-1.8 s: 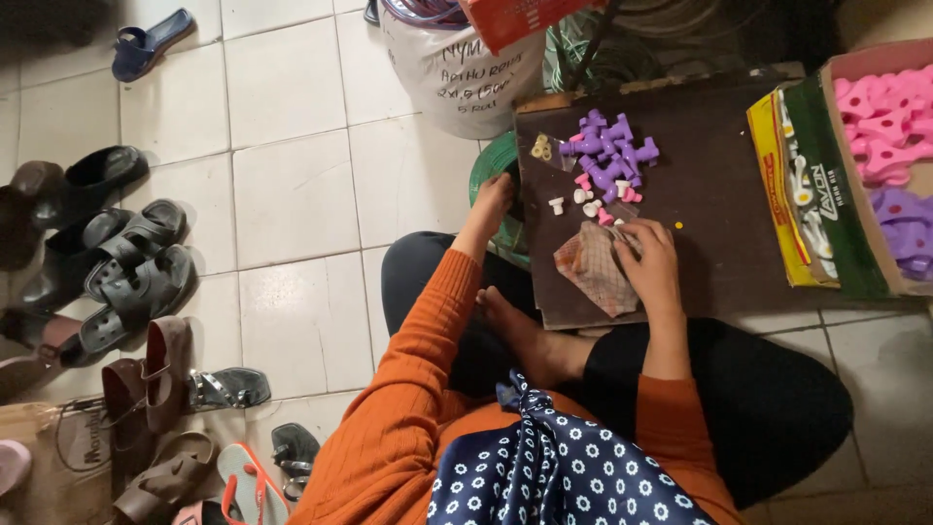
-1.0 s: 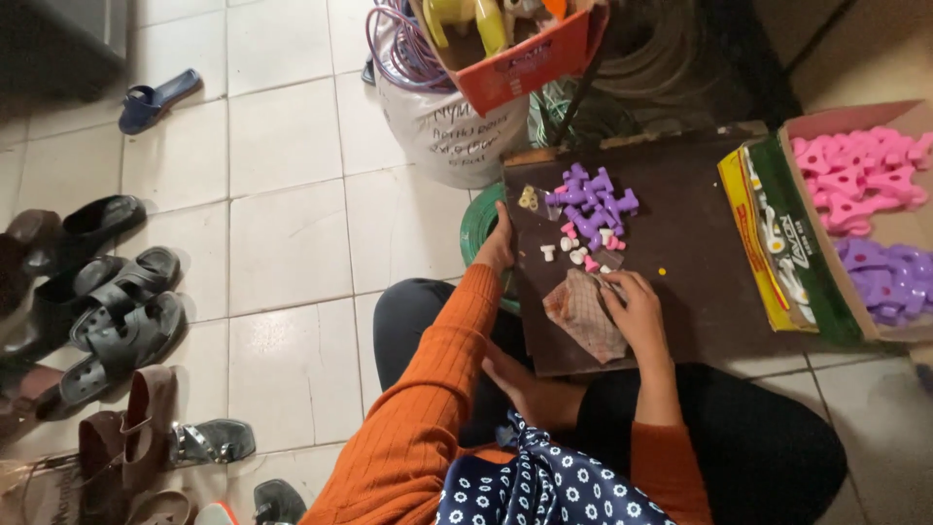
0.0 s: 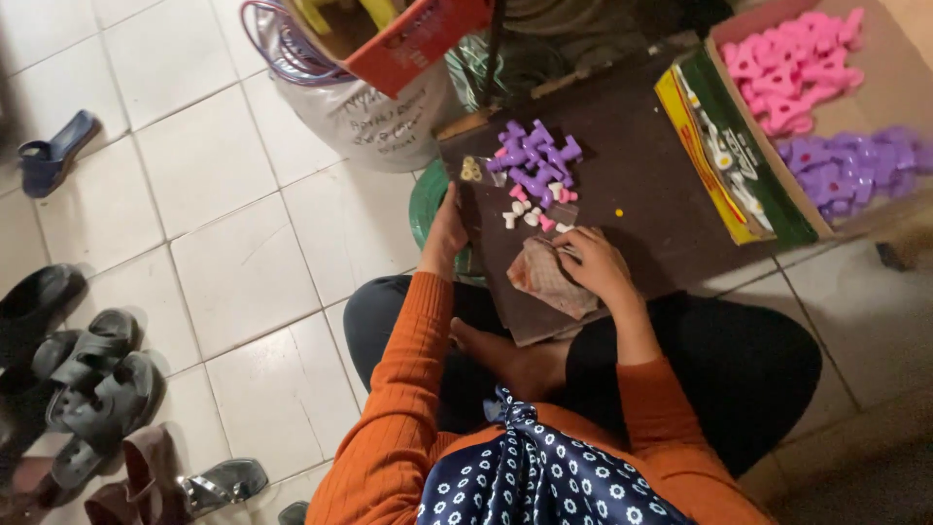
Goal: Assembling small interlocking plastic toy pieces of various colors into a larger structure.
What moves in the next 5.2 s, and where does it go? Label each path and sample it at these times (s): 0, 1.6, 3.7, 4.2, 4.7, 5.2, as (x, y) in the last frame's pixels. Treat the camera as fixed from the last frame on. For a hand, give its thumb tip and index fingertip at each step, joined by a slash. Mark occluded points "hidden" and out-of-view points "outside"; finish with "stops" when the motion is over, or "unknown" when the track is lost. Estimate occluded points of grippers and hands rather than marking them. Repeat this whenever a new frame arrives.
checkered cloth rag: (548, 279) (548, 279) (548, 279) (548, 279) (553, 279) (545, 257)
small purple plastic knob: hidden hidden hidden (584, 196) (523, 250) hidden
left hand: (456, 168)/(474, 189) (528, 217)/(501, 173) (530, 187)/(517, 153) (517, 199)/(505, 173) (521, 257)/(515, 253) (558, 274)/(555, 265)
right hand: (561, 258)/(557, 246) (567, 179)/(567, 164) unknown

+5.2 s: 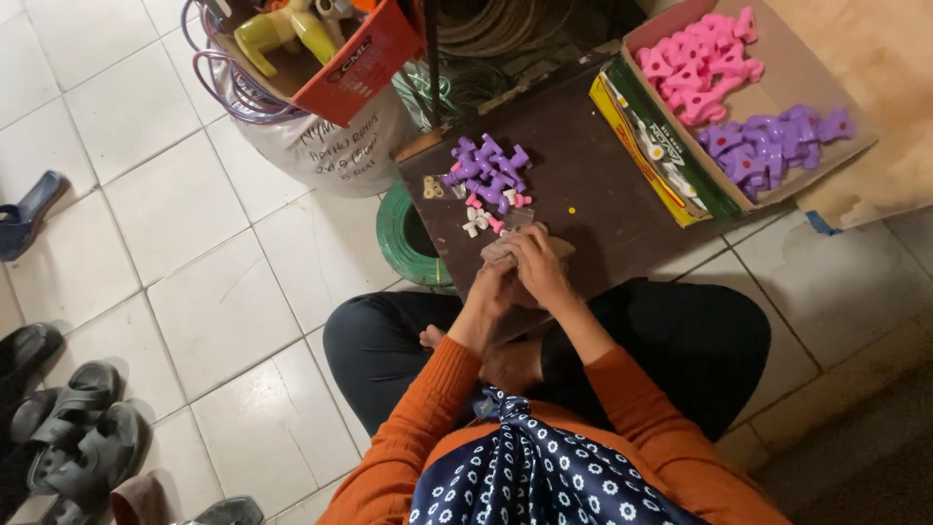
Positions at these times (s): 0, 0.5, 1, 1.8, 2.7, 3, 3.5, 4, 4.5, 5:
checkered cloth rag: (513, 257) (514, 247) (521, 257) (515, 280) (540, 264) (534, 271) stops
small purple plastic knob: hidden hidden hidden hidden (504, 259) (539, 240) (549, 235) (552, 238) (520, 253) (527, 251)
purple plastic tap-shaped body: hidden hidden hidden hidden hidden hidden (472, 153) (461, 205) (479, 241) (488, 292)
left hand: (527, 270)/(523, 263) (509, 246)/(515, 247) (508, 245)/(513, 243) (497, 262)/(495, 261) (493, 246)/(496, 247) (470, 178)/(460, 153) (477, 174)/(464, 139) (450, 200)/(461, 184) (478, 244)/(480, 222) (494, 264)/(497, 261)
right hand: (516, 246)/(510, 240) (511, 237)/(511, 223) (515, 244)/(521, 227) (504, 267)/(510, 251) (505, 263)/(503, 252) (540, 244)/(542, 231) (553, 238)/(554, 225) (553, 242)/(552, 227) (526, 255)/(528, 241) (534, 252)/(535, 240)

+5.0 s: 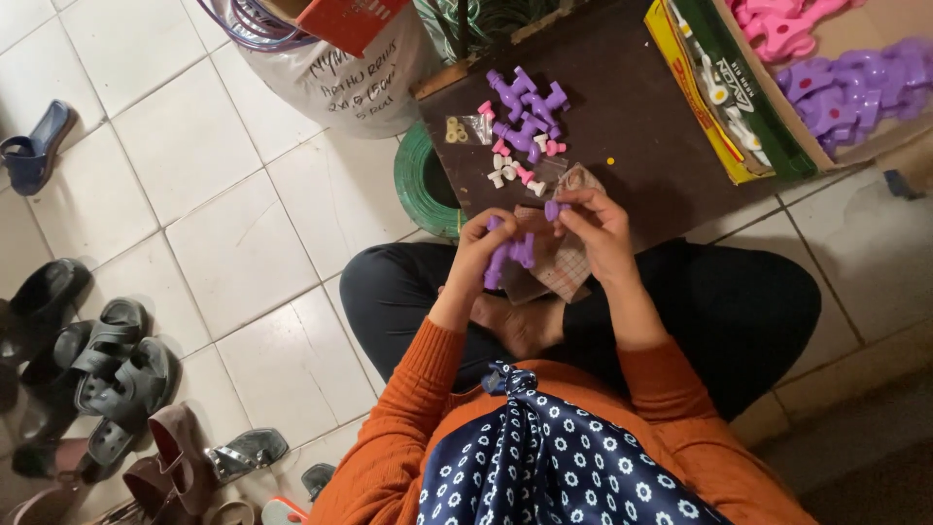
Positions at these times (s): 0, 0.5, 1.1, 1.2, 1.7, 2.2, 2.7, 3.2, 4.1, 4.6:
purple plastic tap-shaped body: (507, 254) (506, 255) (532, 236) (529, 236) (515, 214) (520, 218) stops
small clear bag of washers: (464, 130) (464, 130) (464, 130) (464, 130) (464, 130) (464, 130) hidden hidden (540, 175) (541, 177)
left hand: (515, 223)/(519, 220) (498, 220)/(515, 209) (533, 213)/(531, 204) (528, 210)/(526, 202) (509, 186)/(510, 175) (544, 201)/(542, 188) (479, 137)/(465, 85) (494, 150)/(486, 138) (551, 183)/(542, 171) (541, 187)/(533, 173)
right hand: (560, 211)/(562, 197) (547, 221)/(551, 209) (548, 220)/(547, 207) (546, 220)/(544, 206) (535, 208)/(534, 200) (550, 202)/(549, 189) (555, 200)/(553, 186) (539, 193)/(541, 177) (545, 194)/(551, 185) (541, 195)/(550, 185)

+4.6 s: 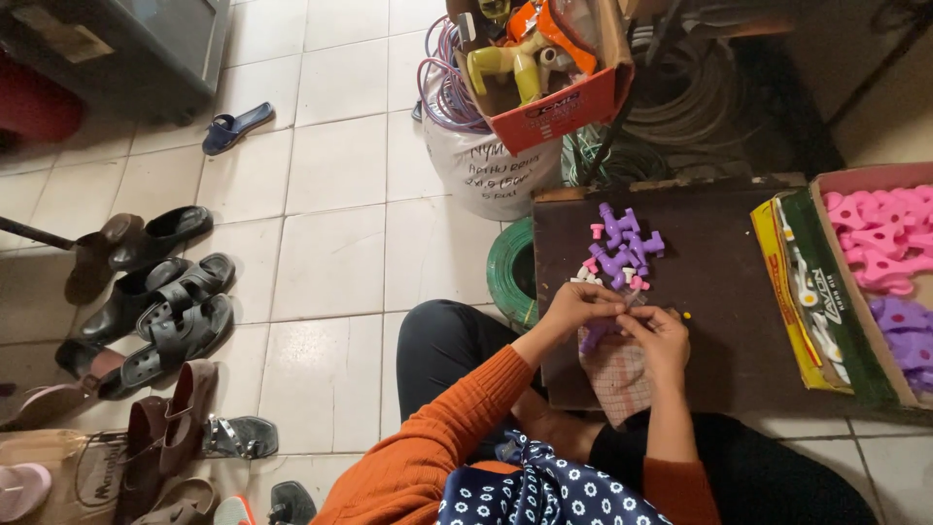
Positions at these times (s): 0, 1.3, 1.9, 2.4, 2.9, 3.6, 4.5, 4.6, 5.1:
left hand: (625, 308)/(622, 295) (624, 319)/(621, 305) (625, 322)/(617, 314) (621, 315)/(611, 313) (625, 330)/(617, 317) (635, 322)/(647, 292) (639, 309)/(642, 285) (638, 310)/(640, 293) (624, 308)/(625, 288)
right hand: (619, 317)/(630, 312) (622, 322)/(631, 302) (625, 319)/(639, 300) (635, 316)/(628, 314) (633, 315)/(630, 303) (647, 316)/(652, 309) (642, 323)/(650, 315) (641, 322)/(648, 313) (634, 309)/(642, 303)

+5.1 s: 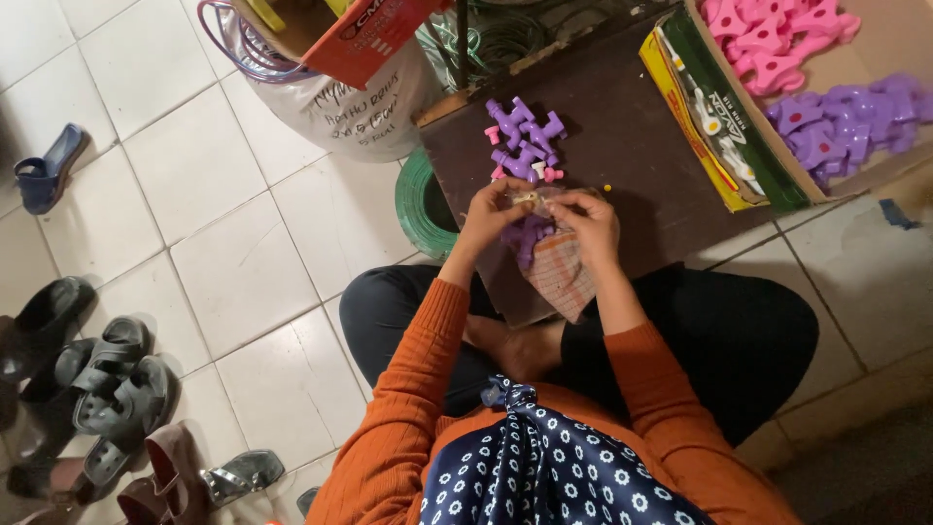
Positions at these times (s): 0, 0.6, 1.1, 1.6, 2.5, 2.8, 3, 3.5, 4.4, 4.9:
small purple plastic knob: hidden (547, 229) (547, 229) hidden hidden hidden hidden (540, 229) (502, 239) (508, 239)
purple plastic tap-shaped body: (528, 236) (528, 236) (528, 236) (536, 236) (522, 258) (520, 257) (518, 258) (511, 262) (526, 260) (530, 260)
small clear bag of washers: (531, 200) (519, 203) (496, 174) (481, 175) stops
small cream ring washer: hidden (542, 208) (567, 197) (567, 203) (525, 226) (519, 223) (517, 223) (506, 225) hidden hidden
left hand: (539, 209)/(533, 187) (529, 211)/(521, 190) (495, 166)/(491, 156) (540, 248)/(534, 212) (526, 227)/(534, 214) (519, 221)/(533, 213) (513, 222)/(532, 211) (499, 227)/(520, 221) (503, 229)/(525, 223) (510, 229)/(528, 225)
right hand: (549, 204)/(555, 195) (540, 210)/(548, 202) (569, 199)/(573, 189) (565, 207)/(571, 193) (528, 225)/(533, 213) (522, 227)/(523, 216) (514, 238)/(514, 216) (554, 229)/(548, 215) (512, 235)/(508, 232) (512, 237)/(516, 233)

